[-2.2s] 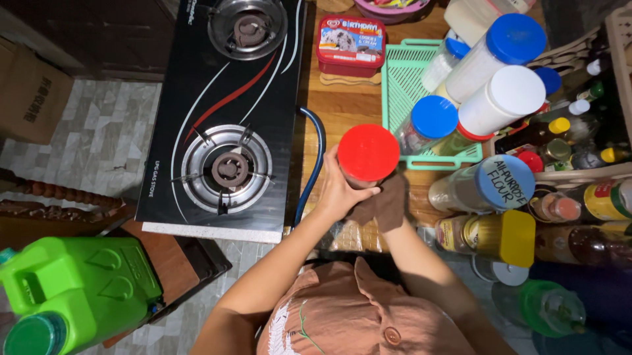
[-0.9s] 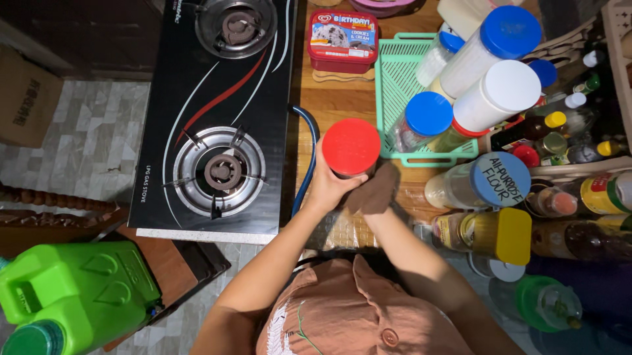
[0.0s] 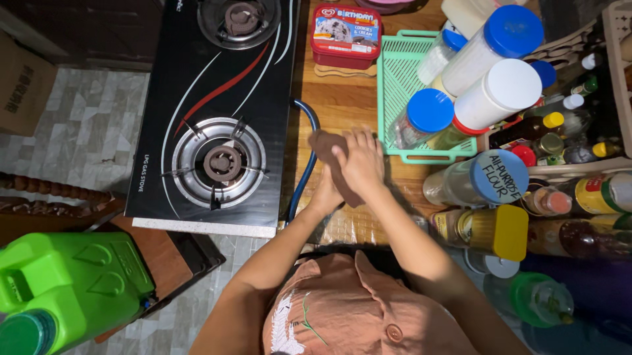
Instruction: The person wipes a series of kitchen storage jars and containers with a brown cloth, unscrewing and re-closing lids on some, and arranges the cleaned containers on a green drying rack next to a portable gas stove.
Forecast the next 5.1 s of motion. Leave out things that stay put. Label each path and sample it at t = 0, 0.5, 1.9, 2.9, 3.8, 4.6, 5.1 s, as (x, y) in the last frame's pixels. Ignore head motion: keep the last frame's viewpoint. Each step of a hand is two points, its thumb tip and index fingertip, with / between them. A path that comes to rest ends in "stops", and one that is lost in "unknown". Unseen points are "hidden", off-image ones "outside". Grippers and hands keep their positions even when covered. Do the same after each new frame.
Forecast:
red jar lid: (350, 158) (348, 164) (360, 166) (333, 142) (335, 146) (365, 161) (355, 158)
brown cloth: (336, 164) (338, 170) (359, 199) (371, 220) stops
left hand: (359, 186)/(339, 151) (342, 171)/(341, 159) (353, 178)/(342, 153) (322, 132)/(335, 126) (336, 141)/(342, 138) (363, 197)/(377, 145) (355, 186)/(339, 145)
right hand: (335, 150)/(346, 131) (347, 141)/(350, 131) (379, 185)/(380, 178) (345, 188)/(380, 161) (344, 190)/(376, 164) (358, 185)/(377, 155) (344, 186)/(377, 143)

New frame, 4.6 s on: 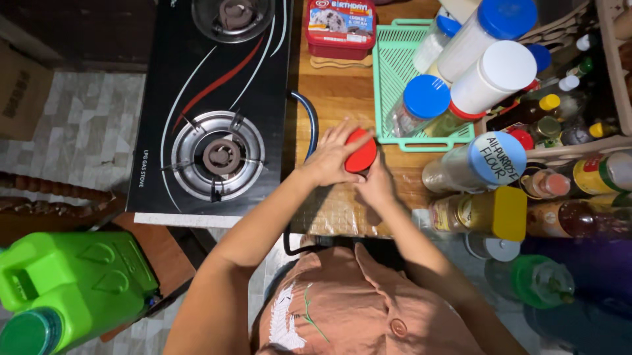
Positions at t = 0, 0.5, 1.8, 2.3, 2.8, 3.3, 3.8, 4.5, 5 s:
left hand: (358, 186)/(369, 133) (350, 176)/(332, 136) (350, 181)/(335, 138) (368, 180)/(357, 129) (366, 180)/(369, 133) (347, 183)/(365, 129) (348, 178)/(375, 136) (373, 177)/(357, 124) (363, 177)/(346, 122)
right hand: (352, 175)/(370, 145) (338, 176)/(369, 132) (369, 160)/(370, 144) (346, 176)/(364, 155) (344, 180)/(362, 150) (342, 180)/(358, 156) (342, 179)/(359, 153) (346, 171)/(357, 152) (348, 179)/(357, 152)

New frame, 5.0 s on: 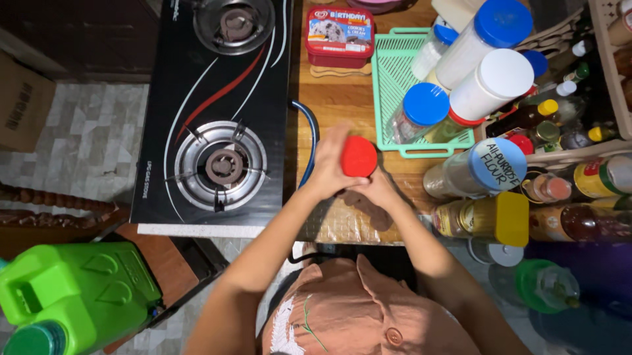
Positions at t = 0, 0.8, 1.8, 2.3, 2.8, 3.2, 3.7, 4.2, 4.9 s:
clear jar of brown powder: (359, 173) (379, 79) (401, 86) stops
red jar lid: (357, 157) (391, 54) (412, 68) stops
brown cloth: (368, 209) (402, 149) (463, 94) (536, 28) (509, 98) (386, 169) (321, 149) (342, 153) (364, 171)
tall clear jar of white powder: (465, 53) (465, 53) (465, 53) (475, 44) (403, 93) (344, 178) (343, 178) (340, 184) (345, 156)
blue jar lid: (503, 22) (503, 22) (503, 22) (504, 16) (422, 58) (347, 164) (349, 161) (342, 170) (334, 130)
left hand: (364, 184)/(346, 131) (403, 84)/(375, 43) (412, 54)/(415, 13) (483, 33)/outside (419, 95)/(408, 23) (356, 190)/(330, 148) (346, 179)/(340, 154) (347, 190)/(326, 156) (352, 150)/(314, 133)
right hand: (348, 186)/(357, 158) (396, 134)/(407, 124) (446, 100)/(466, 92) (525, 9)/(516, 15) (473, 78)/(474, 60) (390, 141)/(390, 131) (322, 174)/(316, 156) (334, 152)/(333, 149) (366, 155)/(374, 135)

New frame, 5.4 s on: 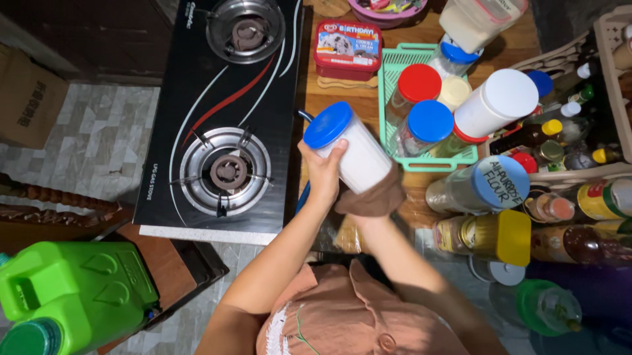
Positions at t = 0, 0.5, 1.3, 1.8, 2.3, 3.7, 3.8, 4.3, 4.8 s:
brown cloth: (373, 197) (393, 180) (340, 142) (359, 168) (356, 164) (355, 230) stops
tall clear jar of white powder: (357, 156) (357, 168) (345, 177) (348, 184) (344, 189) (347, 184) (351, 186) (350, 185) (355, 188)
blue jar lid: (328, 125) (350, 135) (351, 160) (351, 171) (346, 175) (353, 170) stops
left hand: (344, 141)/(316, 131) (359, 166)/(329, 126) (353, 171)/(347, 145) (348, 180)/(339, 161) (342, 159)/(336, 150) (356, 191)/(347, 142) (353, 203)/(363, 146) (376, 182)/(340, 147) (370, 181)/(350, 141)
right hand: (355, 159)/(350, 149) (384, 145)/(370, 136) (345, 164)/(345, 151) (376, 151)/(367, 148) (364, 155)/(357, 145) (371, 181)/(391, 166) (361, 194)/(382, 166) (346, 188)/(366, 164) (342, 195)/(372, 165)

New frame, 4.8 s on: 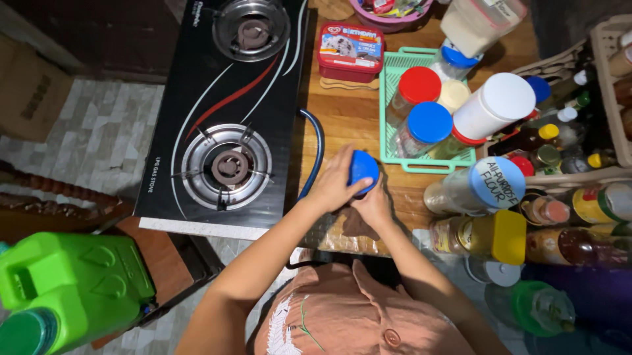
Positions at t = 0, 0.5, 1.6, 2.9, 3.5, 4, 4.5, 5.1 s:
brown cloth: (358, 223) (358, 223) (358, 223) (358, 223) (358, 223) (358, 223) (398, 194) (387, 209)
blue jar lid: (358, 172) (363, 172) (311, 164) (359, 171) (359, 171) (357, 168) (363, 166) (360, 171)
left hand: (373, 179)/(354, 141) (359, 199)/(379, 142) (284, 157)/(324, 152) (353, 201)/(345, 143) (342, 162)/(343, 158) (353, 198)/(335, 150) (355, 201)/(349, 155) (357, 204)/(347, 155)
right hand: (345, 195)/(374, 166) (349, 200)/(377, 167) (346, 197)/(375, 164) (354, 205)/(379, 161) (366, 173)/(370, 153) (355, 194)/(370, 145) (381, 193)/(349, 149) (364, 179)/(379, 171)

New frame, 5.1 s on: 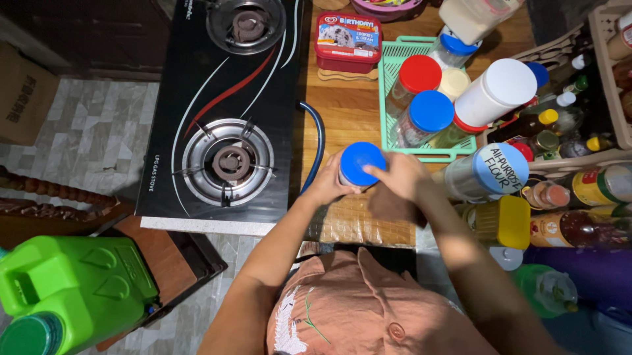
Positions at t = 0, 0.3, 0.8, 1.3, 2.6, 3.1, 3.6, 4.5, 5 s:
brown cloth: (393, 202) (389, 203) (385, 217) (398, 208) (374, 153) (374, 153) (374, 153) (374, 153) (392, 191)
tall clear jar of white powder: (355, 177) (357, 177) (356, 176) (357, 179) (404, 18) (418, 33) (421, 41) stops
blue jar lid: (362, 164) (363, 163) (362, 161) (362, 164) outside (425, 18) (427, 25) stops
small jar with cream lid: (454, 85) (454, 85) (454, 85) (454, 85) (454, 85) (454, 85) (454, 85) (459, 74) (431, 44)
left hand: (360, 197)/(348, 148) (360, 194)/(349, 148) (362, 190)/(345, 144) (361, 195)/(347, 149) (421, 35)/outside (417, 49)/(413, 9) (406, 31)/outside (460, 82)/(481, 43) (433, 64)/outside
right hand: (367, 172)/(381, 164) (386, 178)/(393, 155) (390, 188)/(386, 167) (396, 179)/(390, 155) (388, 96)/(400, 74) (386, 86)/(392, 68) (404, 76)/(405, 65) (432, 110)/(428, 103) (441, 126)/(422, 135)

